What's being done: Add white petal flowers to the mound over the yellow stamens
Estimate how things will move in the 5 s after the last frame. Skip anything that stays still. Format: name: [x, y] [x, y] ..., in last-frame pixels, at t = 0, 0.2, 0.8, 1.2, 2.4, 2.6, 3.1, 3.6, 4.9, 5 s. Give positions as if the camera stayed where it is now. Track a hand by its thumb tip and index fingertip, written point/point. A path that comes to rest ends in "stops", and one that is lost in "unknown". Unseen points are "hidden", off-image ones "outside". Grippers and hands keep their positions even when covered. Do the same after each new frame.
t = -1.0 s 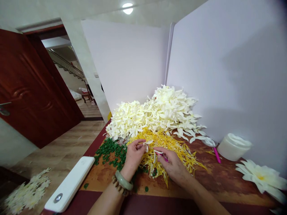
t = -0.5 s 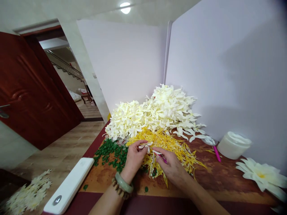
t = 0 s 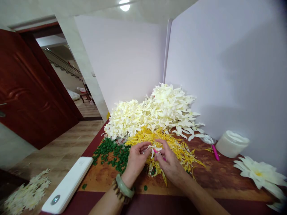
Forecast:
pink-handled tool with white flower: [156, 152] [156, 152] [158, 152] [157, 149] [185, 140] [186, 137] [161, 144] [158, 148] [155, 153] [154, 154]
white petal piece: hidden hidden hidden hidden hidden hidden [147, 143] [147, 145] [137, 140] [136, 141]
left hand: [152, 149]/[152, 144] [153, 150]/[153, 144] [158, 155]/[159, 145] [157, 154]/[156, 144] [154, 154]/[154, 149] [153, 153]/[153, 149] [144, 142]/[149, 146] [142, 144]/[144, 144] [139, 141]/[139, 141] [137, 141]/[137, 140]
right hand: [156, 153]/[154, 141] [157, 153]/[153, 141] [158, 154]/[154, 140] [156, 151]/[156, 138] [183, 132]/[181, 131] [185, 131]/[184, 129] [162, 146]/[158, 139] [159, 151]/[153, 145] [155, 154]/[148, 147] [155, 156]/[148, 148]

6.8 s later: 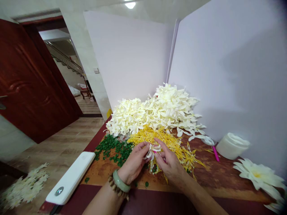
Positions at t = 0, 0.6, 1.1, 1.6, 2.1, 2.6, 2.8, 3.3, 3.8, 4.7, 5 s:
pink-handled tool with white flower: [155, 150] [155, 151] [156, 152] [157, 151] [158, 151] [159, 149] [159, 149] [159, 149] [154, 157] stops
small clear plastic ring: hidden hidden hidden hidden hidden hidden hidden [124, 138] [140, 145] [143, 147] [145, 145]
left hand: [151, 145]/[153, 147] [153, 146]/[155, 151] [155, 149]/[159, 151] [158, 152]/[154, 143] [152, 163]/[150, 162] [116, 148]/[115, 153] [117, 142]/[117, 142] [123, 140]/[122, 140] [143, 146]/[141, 143] [145, 148]/[142, 144] [145, 150]/[140, 140]
right hand: [156, 153]/[154, 139] [157, 152]/[153, 141] [158, 153]/[153, 143] [158, 152]/[154, 150] [159, 152]/[155, 149] [160, 149]/[157, 146] [160, 150]/[157, 145] [160, 150]/[157, 146] [157, 156]/[151, 154] [156, 157]/[150, 153] [156, 157]/[149, 151]

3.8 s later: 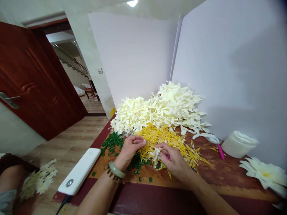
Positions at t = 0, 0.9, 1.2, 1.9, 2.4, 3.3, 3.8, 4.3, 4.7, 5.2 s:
pink-handled tool with white flower: [157, 153] [156, 154] [156, 153] [155, 153] [158, 155] [150, 146] [156, 151] [155, 149] [155, 151] [150, 151]
left hand: [147, 143]/[145, 140] [149, 144]/[146, 140] [149, 147]/[144, 137] [151, 143]/[155, 142] [157, 148]/[163, 152] [147, 141]/[149, 138] [152, 144]/[157, 145] [152, 144]/[158, 145] [158, 148]/[161, 148] [149, 144]/[149, 143]
right hand: [160, 153]/[155, 150] [159, 154]/[153, 150] [159, 154]/[153, 148] [159, 154]/[154, 148] [159, 155]/[154, 150] [154, 152]/[155, 152] [153, 153]/[151, 160] [151, 150]/[155, 163] [152, 151]/[152, 163] [196, 127]/[194, 131]

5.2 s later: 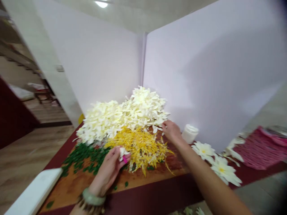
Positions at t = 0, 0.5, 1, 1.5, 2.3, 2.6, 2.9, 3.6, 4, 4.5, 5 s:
pink-handled tool with white flower: [124, 155] [124, 158] [128, 162] [128, 158] [134, 164] [133, 164] [133, 163] [129, 161] [129, 160] [120, 151] [125, 148]
white petal piece: hidden [164, 133] [144, 135] [142, 140] [135, 145] [133, 144] [132, 145] hidden hidden hidden hidden
left hand: [122, 149]/[122, 148] [123, 151]/[127, 152] [131, 157]/[134, 154] [122, 149]/[132, 150] [135, 159]/[139, 158] [134, 159]/[139, 157] [134, 158]/[137, 158] [130, 156]/[129, 145] [130, 157]/[132, 149] [120, 148]/[121, 143] [118, 155]/[118, 139]
right hand: [162, 125]/[161, 129] [166, 130]/[165, 132] [148, 133]/[147, 136] [146, 138]/[145, 141] [140, 141]/[136, 143] [139, 141]/[135, 144] [138, 142]/[135, 145] [134, 149]/[131, 154] [134, 151]/[131, 155] [132, 154]/[133, 158] [130, 154]/[133, 161]

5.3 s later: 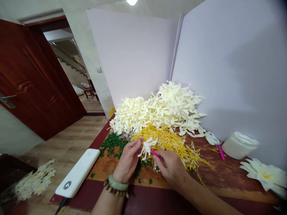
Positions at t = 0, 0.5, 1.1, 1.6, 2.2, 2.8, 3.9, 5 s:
pink-handled tool with white flower: [148, 148] [153, 151] [161, 150] [195, 124] [200, 121] [173, 135] [162, 148] [162, 149]
left hand: [142, 141]/[144, 139] [150, 146]/[152, 144] [160, 146]/[162, 144] [164, 126]/[164, 127] [175, 121]/[174, 120] [150, 141]/[146, 135] [152, 144]/[151, 138] [154, 145]/[152, 138]
right hand: [156, 155]/[158, 162] [156, 157]/[155, 161] [162, 150]/[156, 152] [193, 127]/[192, 132] [203, 124]/[201, 130] [176, 137]/[176, 144] [167, 147]/[167, 157] [166, 147]/[165, 156]

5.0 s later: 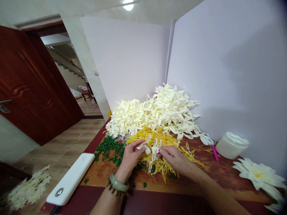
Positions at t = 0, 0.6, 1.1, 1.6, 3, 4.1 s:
pink-handled tool with white flower: [156, 151] [153, 148] [151, 152] [155, 155] [151, 155] [153, 158]
left hand: [148, 147]/[146, 141] [147, 148]/[143, 146] [147, 146]/[150, 145] [151, 148]/[158, 148] [155, 154]/[154, 151] [158, 157]/[158, 159]
right hand: [160, 149]/[159, 159] [158, 148]/[164, 158] [154, 151]/[159, 162] [153, 153]/[153, 160] [193, 147]/[190, 152] [173, 134]/[175, 131]

